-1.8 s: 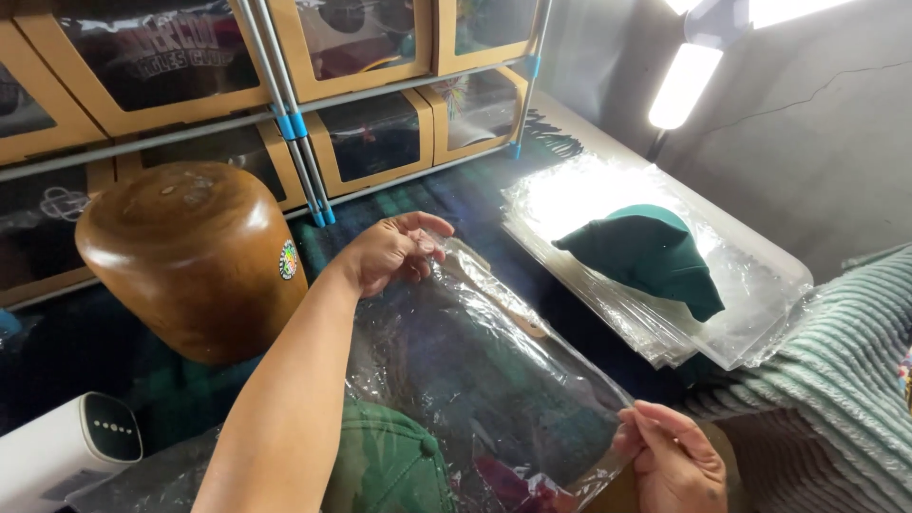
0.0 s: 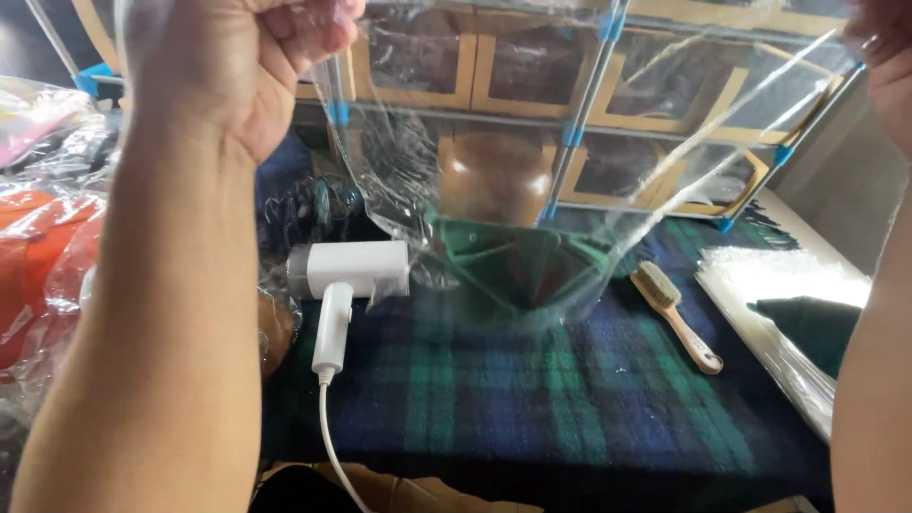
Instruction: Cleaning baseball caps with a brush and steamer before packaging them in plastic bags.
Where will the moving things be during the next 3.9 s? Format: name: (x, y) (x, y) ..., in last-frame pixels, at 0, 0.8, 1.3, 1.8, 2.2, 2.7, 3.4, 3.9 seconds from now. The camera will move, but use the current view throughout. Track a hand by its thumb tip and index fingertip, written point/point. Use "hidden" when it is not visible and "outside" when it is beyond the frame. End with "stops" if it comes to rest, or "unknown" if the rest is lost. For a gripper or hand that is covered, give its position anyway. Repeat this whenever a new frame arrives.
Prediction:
green cap with smiley logo: (524, 268) (527, 330) (532, 344) (557, 382) (571, 296) (525, 329) (503, 354) (510, 352)
clear plastic bag: (556, 178) (541, 228) (542, 250) (537, 336) (561, 327) (518, 354) (496, 357) (505, 361)
right hand: outside (657, 268)/(624, 272) (651, 330)/(643, 295) (684, 377)/(672, 364) (678, 317)/(676, 280) (612, 372)/(611, 311) (565, 392)/(589, 337) (535, 328)/(575, 286)

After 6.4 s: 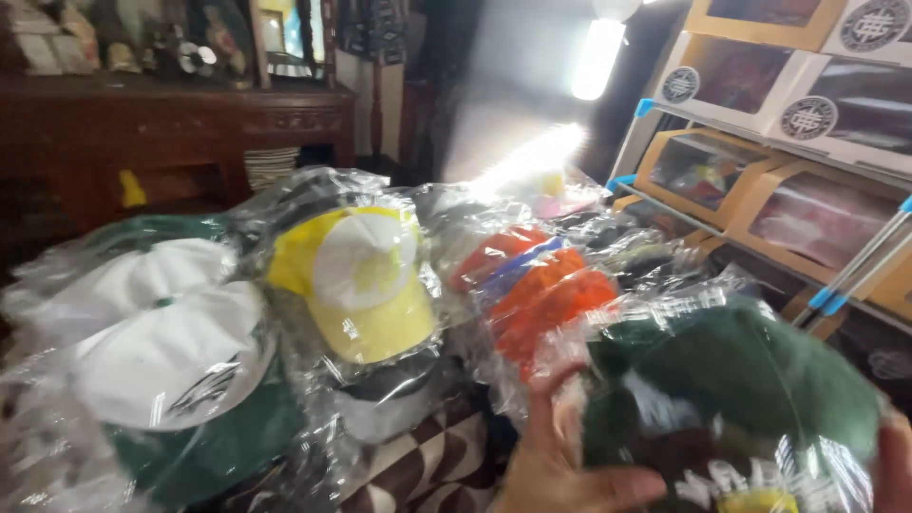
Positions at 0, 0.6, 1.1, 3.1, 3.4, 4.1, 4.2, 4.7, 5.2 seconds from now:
green cap with smiley logo: (727, 420) (590, 111) (569, 150) hidden hidden hidden hidden hidden hidden
clear plastic bag: (720, 406) (583, 114) (567, 151) hidden hidden hidden hidden hidden hidden
left hand: (647, 485)/(587, 356) (577, 152)/(528, 120) (569, 190)/(522, 173) unknown
right hand: (748, 503)/(837, 388) (610, 136)/(631, 71) (578, 162)/(577, 138) outside outside unknown

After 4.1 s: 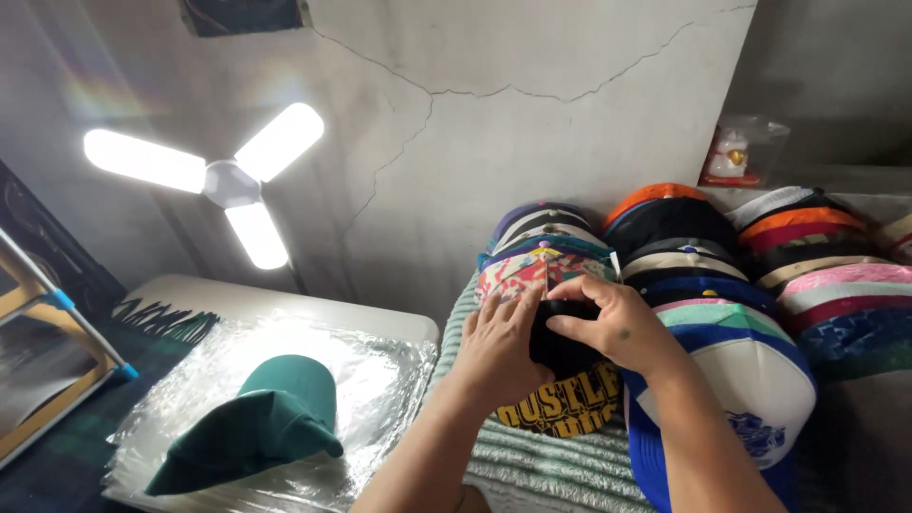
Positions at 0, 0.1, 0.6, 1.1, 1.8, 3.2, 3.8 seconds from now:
black cap with yellow HUSTLE brim: (567, 359) (582, 353) (527, 349) outside outside outside outside
left hand: (553, 373)/(533, 292) (560, 374)/(538, 324) (438, 502)/(422, 483) outside unknown
right hand: (544, 319)/(546, 288) (577, 280)/(565, 286) (604, 233)/(613, 245) outside outside outside outside

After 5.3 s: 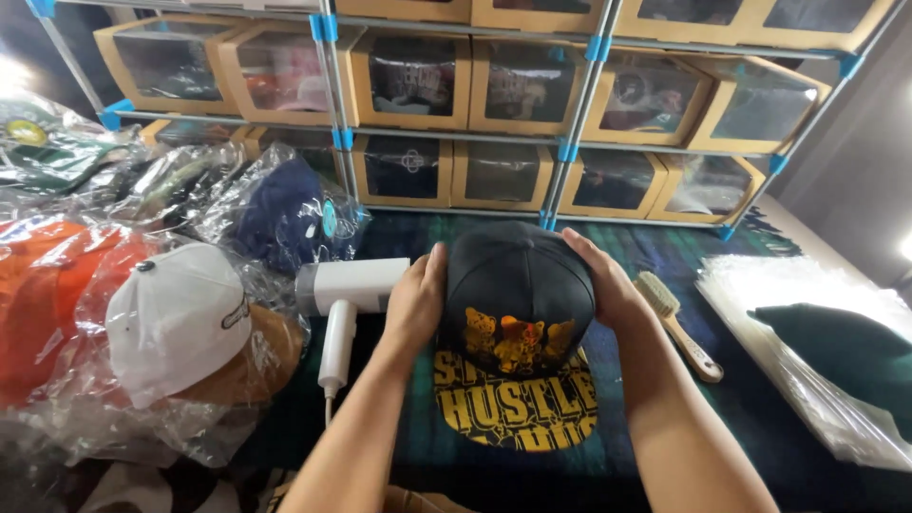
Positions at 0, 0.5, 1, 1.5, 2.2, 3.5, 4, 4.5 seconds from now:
black cap with yellow HUSTLE brim: (517, 331) (512, 341) (514, 338) (522, 344) (520, 349) (523, 341) (521, 347) (516, 352)
wooden brush: (675, 325) (675, 325) (665, 317) (660, 306) (546, 235) (602, 346) (611, 304) (593, 269)
left hand: (445, 248)/(451, 262) (460, 418)/(435, 376) (471, 417)/(437, 369) (534, 341)/(487, 274) (529, 336)/(472, 272) (504, 317)/(487, 270) stops
right hand: (568, 228)/(543, 239) (491, 234)/(483, 226) (654, 332)/(672, 324) (672, 325)/(665, 315) (568, 253)/(560, 242) (616, 373)/(611, 350) (626, 355)/(629, 309) (609, 292)/(596, 275)

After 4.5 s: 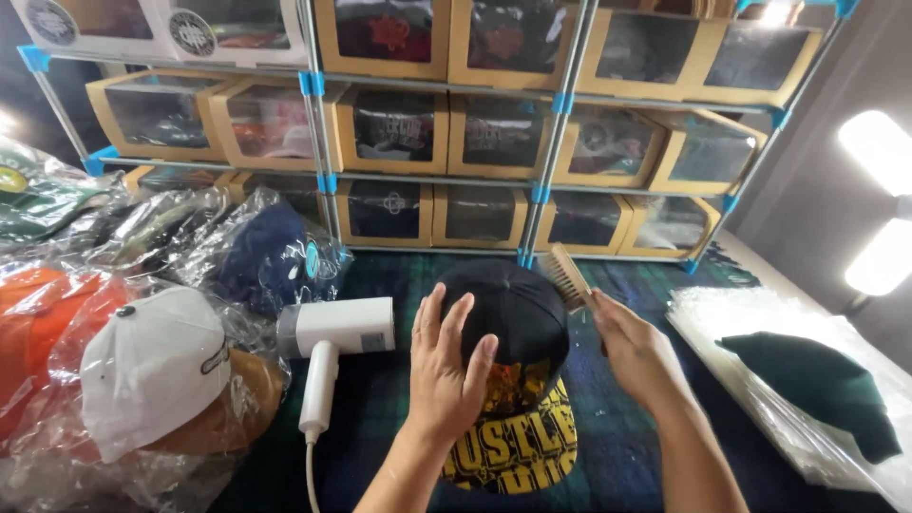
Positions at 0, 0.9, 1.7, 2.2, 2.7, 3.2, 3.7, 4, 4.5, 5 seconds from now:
black cap with yellow HUSTLE brim: (504, 370) (504, 367) (503, 359) (506, 370) (507, 363) (505, 365) (507, 370) (505, 360) (504, 364) (494, 355)
wooden brush: (574, 289) (580, 336) (606, 343) (585, 341) (605, 386) (592, 348) (608, 354) (608, 341) (581, 329) (553, 275)
left hand: (488, 339)/(471, 295) (477, 291)/(477, 271) (461, 285)/(471, 267) (460, 288)/(470, 268) (459, 283)/(470, 264) (461, 289)/(471, 271) (462, 289)/(471, 269) (461, 287)/(471, 270) (462, 287)/(468, 266) (446, 281)/(452, 267)
right hand: (590, 313)/(577, 298) (589, 329)/(577, 328) (611, 384)/(609, 356) (599, 390)/(605, 353) (605, 441)/(609, 403) (604, 380)/(600, 358) (615, 397)/(613, 366) (618, 394)/(612, 363) (596, 349)/(589, 337) (582, 311)/(572, 302)

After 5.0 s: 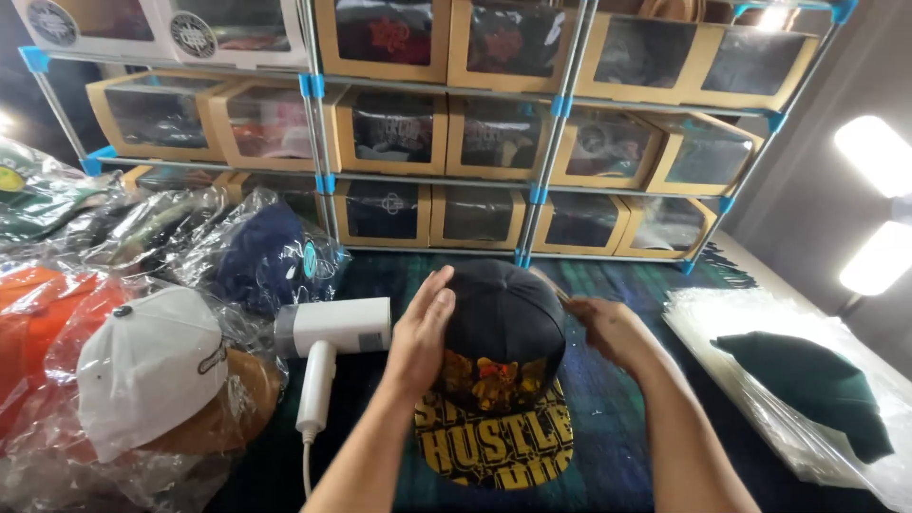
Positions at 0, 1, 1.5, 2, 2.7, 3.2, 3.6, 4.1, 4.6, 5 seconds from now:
black cap with yellow HUSTLE brim: (496, 370) (487, 371) (486, 376) (486, 372) (500, 380) (499, 382) (505, 383) (501, 378) (503, 380) (510, 382)
wooden brush: (556, 291) (450, 248) (547, 280) (509, 258) (408, 351) (423, 329) (529, 314) (401, 344) (409, 347) (508, 322)
left hand: (449, 294)/(455, 281) (438, 264)/(439, 266) (524, 274)/(526, 265) (479, 258)/(482, 257) (396, 366)/(409, 359) (408, 378)/(406, 329) (485, 328)/(501, 310) (380, 369)/(387, 350) (408, 392)/(390, 344) (455, 356)/(488, 295)
right hand: (584, 327)/(575, 318) (513, 339)/(510, 320) (513, 344)/(508, 320) (521, 338)/(514, 323) (530, 289)/(516, 271) (528, 288)/(515, 270) (528, 292)/(509, 288) (572, 297)/(560, 302) (555, 313)/(546, 288) (558, 296)/(547, 298)

